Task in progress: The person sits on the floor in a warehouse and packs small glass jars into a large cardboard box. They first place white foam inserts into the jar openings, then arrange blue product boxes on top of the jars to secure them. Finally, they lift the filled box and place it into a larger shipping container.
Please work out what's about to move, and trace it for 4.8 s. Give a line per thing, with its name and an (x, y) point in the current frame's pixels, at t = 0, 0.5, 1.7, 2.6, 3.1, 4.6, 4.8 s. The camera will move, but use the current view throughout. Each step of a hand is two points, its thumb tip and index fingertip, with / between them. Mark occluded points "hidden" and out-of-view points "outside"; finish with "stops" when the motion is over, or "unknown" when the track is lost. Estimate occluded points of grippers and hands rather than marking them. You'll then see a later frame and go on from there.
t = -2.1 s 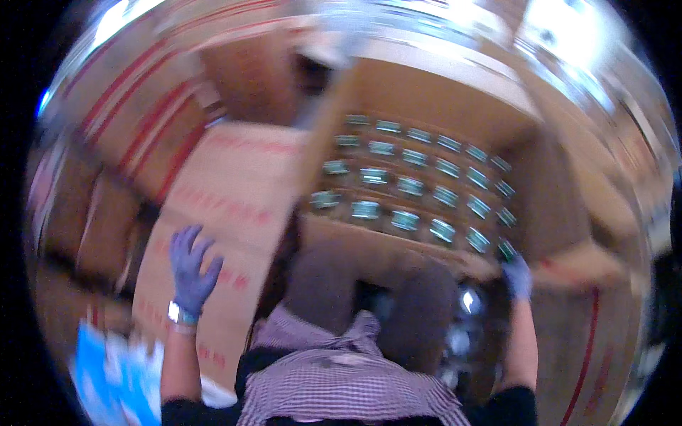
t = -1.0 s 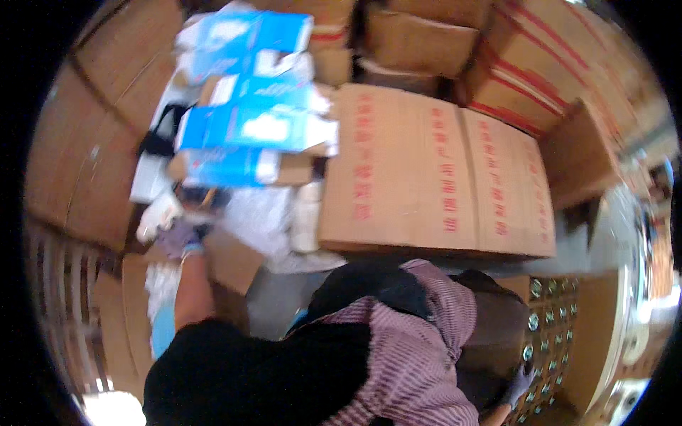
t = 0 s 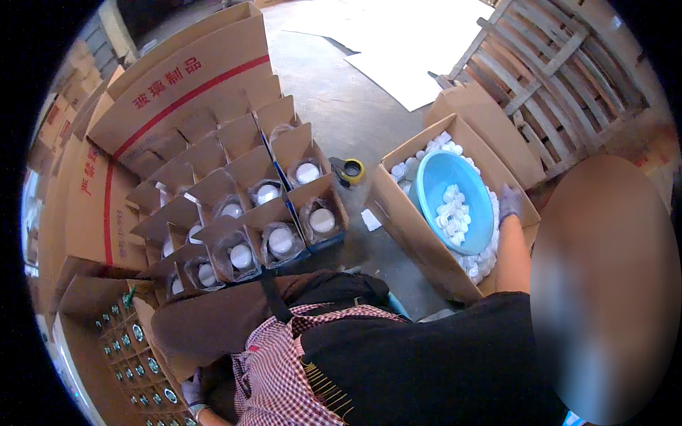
light blue plastic basin: (455, 202) (465, 192) (489, 188) (470, 190) (471, 184) (98, 281) (108, 382)
left hand: (199, 368)/(195, 372) (186, 374)/(186, 370) (184, 388)/(184, 383) (186, 393)/(185, 389) (187, 392)/(185, 388) (192, 394)/(185, 392) (199, 390)/(192, 388)
right hand: (505, 185)/(505, 189) (484, 234)/(475, 231) (485, 228)/(522, 205) (485, 231)/(505, 217) (494, 221)/(493, 216) (142, 248)/(137, 243) (106, 338)/(95, 329)

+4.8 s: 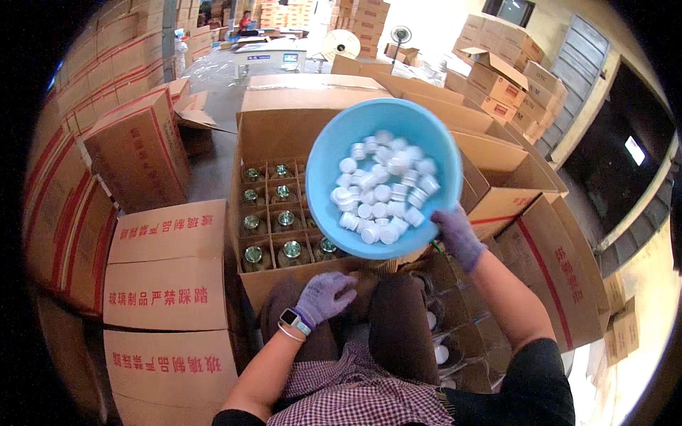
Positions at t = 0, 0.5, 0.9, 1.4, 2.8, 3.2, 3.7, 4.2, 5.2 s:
light blue plastic basin: (384, 178) (375, 140) (412, 131) (382, 83) (369, 102) stops
white bottle cap: hidden hidden hidden (266, 257) (290, 245) (290, 250) hidden hidden (292, 246)
white bottle cap: hidden hidden hidden hidden (343, 216) (343, 216) (350, 211) (383, 245) (395, 232)
left hand: (355, 294)/(353, 282) (346, 296)/(344, 283) (300, 265)/(291, 247) (270, 263)/(259, 251) (300, 256)/(285, 235) (298, 264)/(288, 244) (306, 247)/(297, 233) (312, 245)/(308, 233) (245, 265)/(241, 247)
right hand: (433, 214)/(433, 194) (419, 149)/(422, 118) (448, 143)/(448, 134) (381, 98)/(386, 94) (325, 246)/(326, 238) (310, 266)/(318, 238) (345, 215)/(350, 201) (386, 239)/(382, 231) (417, 221)/(420, 214)

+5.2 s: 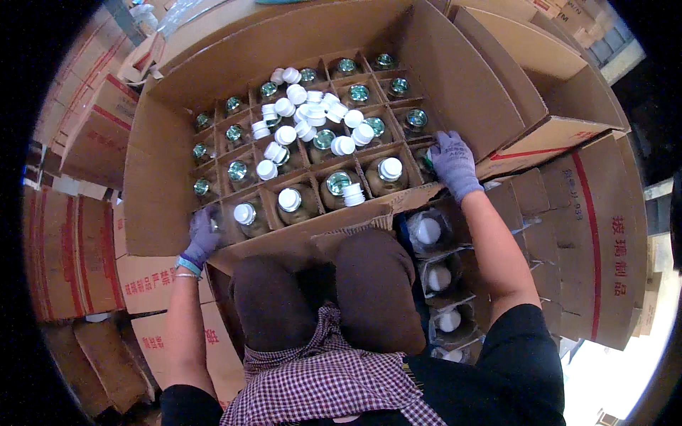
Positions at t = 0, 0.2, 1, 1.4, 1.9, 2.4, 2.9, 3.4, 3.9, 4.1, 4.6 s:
white bottle cap: (353, 195) (353, 195) (343, 185) stops
white bottle cap: hidden hidden (359, 136) (385, 123) (370, 127) stops
white bottle cap: hidden hidden (340, 148) (343, 148) (286, 137) (243, 174) (239, 172) stops
white bottle cap: hidden hidden hidden hidden (357, 122) (358, 118) (416, 118) (413, 123) (417, 117) stops
white bottle cap: hidden hidden hidden hidden hidden (271, 176) (268, 173) (209, 160) (204, 191) stops
white bottle cap: hidden hidden hidden hidden hidden hidden (340, 146) (340, 146) (340, 146) (340, 148) (320, 142)
left hand: (219, 230)/(211, 210) (221, 222)/(215, 202) (352, 194)/(342, 168) (354, 172)/(344, 150) (293, 144)/(281, 128) (251, 184)/(236, 157) (270, 169)/(256, 158) (212, 169)/(205, 148) (207, 197)/(191, 179) (211, 190)/(196, 173) (215, 192)/(200, 173)
right hand: (428, 146)/(433, 135) (430, 148)/(438, 135) (360, 146)/(361, 124) (379, 129)/(382, 112) (356, 138)/(371, 104) (357, 122)/(360, 104) (420, 125)/(421, 106) (415, 120)/(416, 113) (361, 145)/(355, 121) (343, 156)/(335, 135) (320, 155)/(321, 133)

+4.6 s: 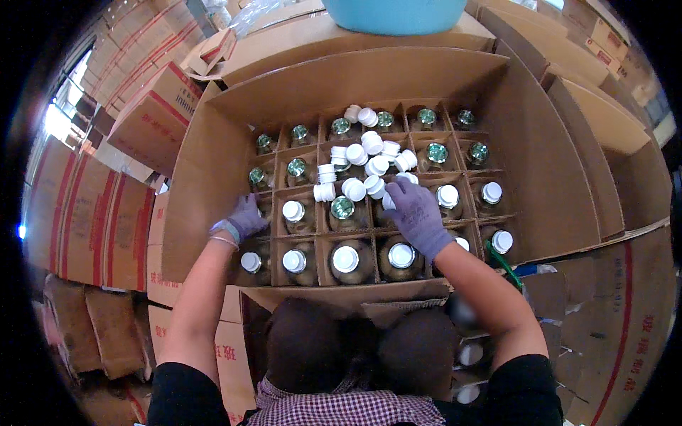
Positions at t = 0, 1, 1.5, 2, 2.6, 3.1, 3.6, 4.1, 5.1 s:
white bottle cap: hidden (402, 179) (435, 157) (434, 150) stops
white bottle cap: hidden hidden (356, 191) (300, 162) stops
white bottle cap: hidden hidden hidden hidden (460, 128) (481, 149) stops
white bottle cap: hidden hidden hidden (330, 175) (330, 175) (329, 172) (265, 172) (266, 173) (255, 171)
white bottle cap: hidden hidden hidden hidden hidden hidden (381, 189) (376, 170) (426, 113)
left hand: (267, 219)/(254, 195) (356, 220)/(338, 196) (355, 208)/(350, 178) (307, 166)/(295, 155) (305, 178)/(303, 154) (333, 178)/(323, 160) (262, 175)/(253, 166) (269, 184)/(262, 163) (331, 123)/(330, 102)
right hand: (388, 213)/(392, 191) (395, 188)/(400, 171) (427, 165)/(439, 151) (420, 154)/(434, 140) (457, 137)/(468, 117) (467, 152)/(483, 135) (418, 162)/(421, 141) (369, 177)/(371, 153) (378, 122)/(382, 99)

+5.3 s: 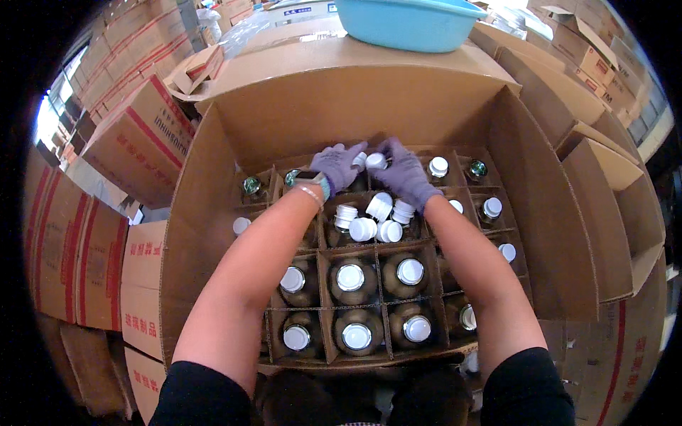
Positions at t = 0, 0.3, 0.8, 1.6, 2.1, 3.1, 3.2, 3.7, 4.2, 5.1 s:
white bottle cap: (359, 161) (356, 158) (295, 164) (299, 177) stops
white bottle cap: (376, 163) (387, 163) (390, 165) (396, 168) stops
white bottle cap: hidden hidden (377, 210) (343, 174) stops
white bottle cap: (345, 216) (345, 216) (345, 216) (345, 216) (270, 160) (252, 180) (260, 178) (252, 183) stops
white bottle cap: hidden hidden (363, 233) (363, 233) (361, 231) (349, 221) (349, 221) (349, 221) (349, 221) hidden
white bottle cap: hidden hidden hidden hidden hidden (402, 208) (423, 190) (456, 178) (481, 168) (481, 168)
white bottle cap: hidden hidden hidden hidden hidden (386, 204) (386, 204) (386, 204) (386, 204) (393, 244)
left hand: (358, 168)/(361, 144) (359, 166)/(355, 146) (303, 170)/(290, 154) (322, 185)/(309, 165) (286, 164)/(265, 155) (260, 193)/(250, 168) (267, 193)/(255, 166) (258, 194)/(246, 168) (320, 175)/(315, 151) (390, 256)/(378, 220)
right hand: (373, 168)/(382, 150) (381, 173)/(387, 158) (366, 194)/(369, 171) (331, 179)/(342, 161) (354, 239)/(357, 217) (396, 216)/(412, 200) (415, 197)/(428, 181) (461, 155)/(473, 152) (390, 226)/(397, 205) (397, 213)/(398, 202)

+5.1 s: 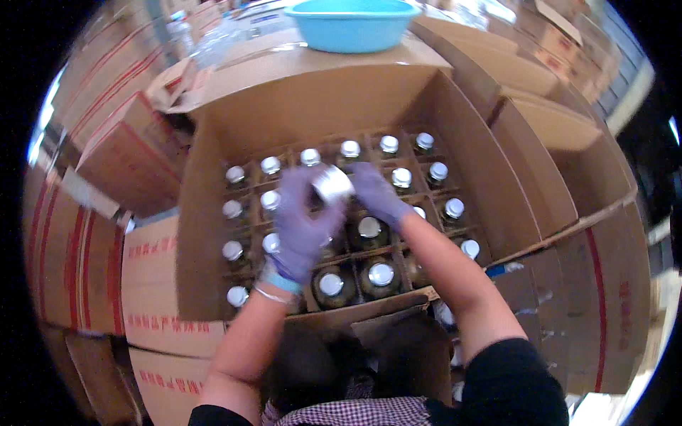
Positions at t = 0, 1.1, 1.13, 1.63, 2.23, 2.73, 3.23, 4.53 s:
left hand: (336, 202)/(323, 175) (371, 299)/(373, 277) (372, 303)/(373, 279) outside/(480, 423) outside outside outside outside
right hand: (348, 181)/(351, 174) outside outside (455, 414)/outside outside outside outside outside

